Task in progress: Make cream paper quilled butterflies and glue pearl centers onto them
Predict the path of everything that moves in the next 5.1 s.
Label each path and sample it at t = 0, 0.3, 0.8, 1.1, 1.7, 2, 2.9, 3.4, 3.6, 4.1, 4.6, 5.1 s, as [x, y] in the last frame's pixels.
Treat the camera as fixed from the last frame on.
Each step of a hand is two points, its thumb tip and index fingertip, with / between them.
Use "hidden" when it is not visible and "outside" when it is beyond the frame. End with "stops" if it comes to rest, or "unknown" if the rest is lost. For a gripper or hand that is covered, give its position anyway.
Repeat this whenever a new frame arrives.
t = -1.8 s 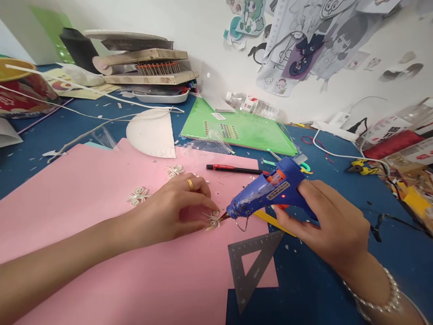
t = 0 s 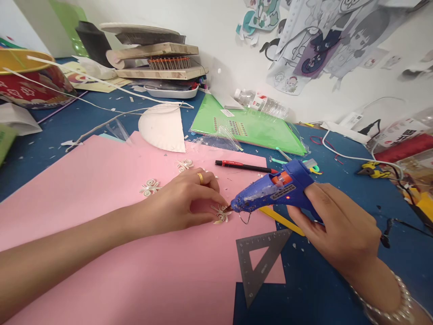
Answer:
blue hot glue gun: [278, 188] [278, 188] [278, 189] [278, 189] [285, 185] [292, 180] [356, 138] [339, 157] [341, 159] [344, 166] stops
yellow tweezers: [279, 218] [279, 218] [279, 218] [279, 218] [279, 218] [279, 218] [279, 218] [279, 218] [279, 218] [279, 218] [277, 205] [387, 140]
left hand: [218, 212]/[227, 211] [218, 211]/[226, 211] [218, 211]/[227, 211] [217, 212]/[228, 210] [218, 213]/[228, 210] [216, 212]/[227, 209] [214, 210]/[223, 206] [215, 211]/[224, 208] [215, 210]/[224, 207] [213, 213]/[223, 209] [215, 213]/[223, 211] [212, 219]/[223, 220]
right hand: [294, 200]/[290, 188] [295, 200]/[290, 190] [293, 197]/[294, 190] [291, 196]/[293, 190] [290, 196]/[300, 185] [295, 193]/[307, 183] [346, 155]/[356, 153] [335, 163]/[342, 165] [337, 160]/[345, 162] [279, 214]/[288, 208] [280, 215]/[277, 209] [375, 157]/[371, 157]

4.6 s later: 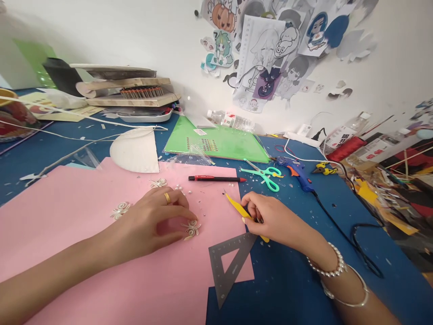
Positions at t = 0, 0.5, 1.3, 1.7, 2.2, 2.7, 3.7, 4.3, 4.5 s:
yellow tweezers: [242, 211] [303, 151] [211, 194] [208, 194] [206, 192] [206, 193] [220, 236] stops
cream quilled paper butterfly: [194, 228] [193, 236] [194, 250] [193, 249] stops
small white pearl bead: hidden hidden [189, 193] [189, 193] [188, 193] [189, 193] [194, 245] stops
left hand: [188, 228]/[196, 225] [186, 234]/[196, 234] [191, 250]/[200, 248] [189, 250]/[199, 248] [190, 250]/[199, 247] stops
right hand: [249, 220]/[246, 215] [305, 162]/[304, 163] [222, 192]/[227, 200] [219, 193]/[224, 197] [218, 190]/[225, 198] [217, 190]/[226, 199] [230, 236]/[239, 236] stops

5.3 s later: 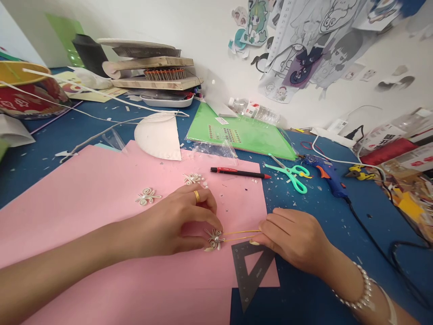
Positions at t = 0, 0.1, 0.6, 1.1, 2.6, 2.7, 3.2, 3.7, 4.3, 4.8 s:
right hand: [255, 237]/[263, 237] [255, 237]/[263, 237] [255, 236]/[258, 232] [255, 239]/[254, 227] [254, 237]/[252, 224] [255, 237]/[253, 225] [255, 239]/[254, 228] [255, 238]/[261, 238] [255, 242]/[264, 241] [254, 241]/[265, 242]

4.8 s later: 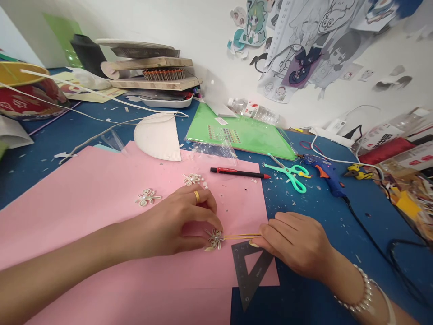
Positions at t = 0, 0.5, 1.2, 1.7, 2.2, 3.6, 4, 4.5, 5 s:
yellow tweezers: [246, 236] [246, 236] [246, 236] [245, 236] [245, 236] [242, 231] [248, 212] [259, 191] [255, 198]
left hand: [212, 241]/[221, 238] [211, 241]/[221, 238] [212, 241]/[220, 238] [212, 241]/[221, 238] [211, 241]/[221, 238] [214, 244]/[222, 228] [203, 190]/[188, 211] [166, 150]/[163, 154] [207, 236]/[205, 240]
right hand: [254, 240]/[265, 241] [255, 238]/[266, 242] [255, 241]/[267, 244] [254, 239]/[267, 244] [255, 238]/[266, 244] [253, 235]/[263, 236] [264, 215]/[265, 220] [274, 194]/[275, 207] [268, 197]/[266, 205]

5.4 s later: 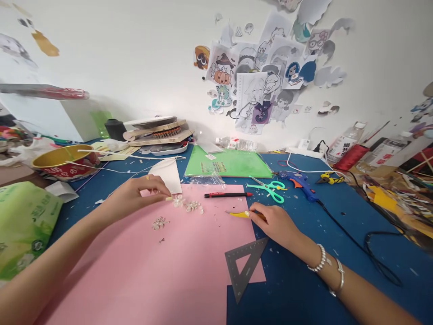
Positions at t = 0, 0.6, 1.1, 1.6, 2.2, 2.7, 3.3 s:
cream quilled paper butterfly: [179, 200] [168, 208] stops
cream quilled paper butterfly: [192, 207] [192, 207] [189, 206] [171, 205] [168, 211] [153, 206] [156, 197]
small white pearl bead: [179, 200] [171, 207] hidden hidden hidden hidden hidden
left hand: [170, 196]/[171, 200] [168, 195]/[174, 195] [181, 201]/[183, 205] [155, 200]/[158, 203] [169, 211]/[170, 208] [151, 204]/[154, 200] [152, 195]/[158, 193]

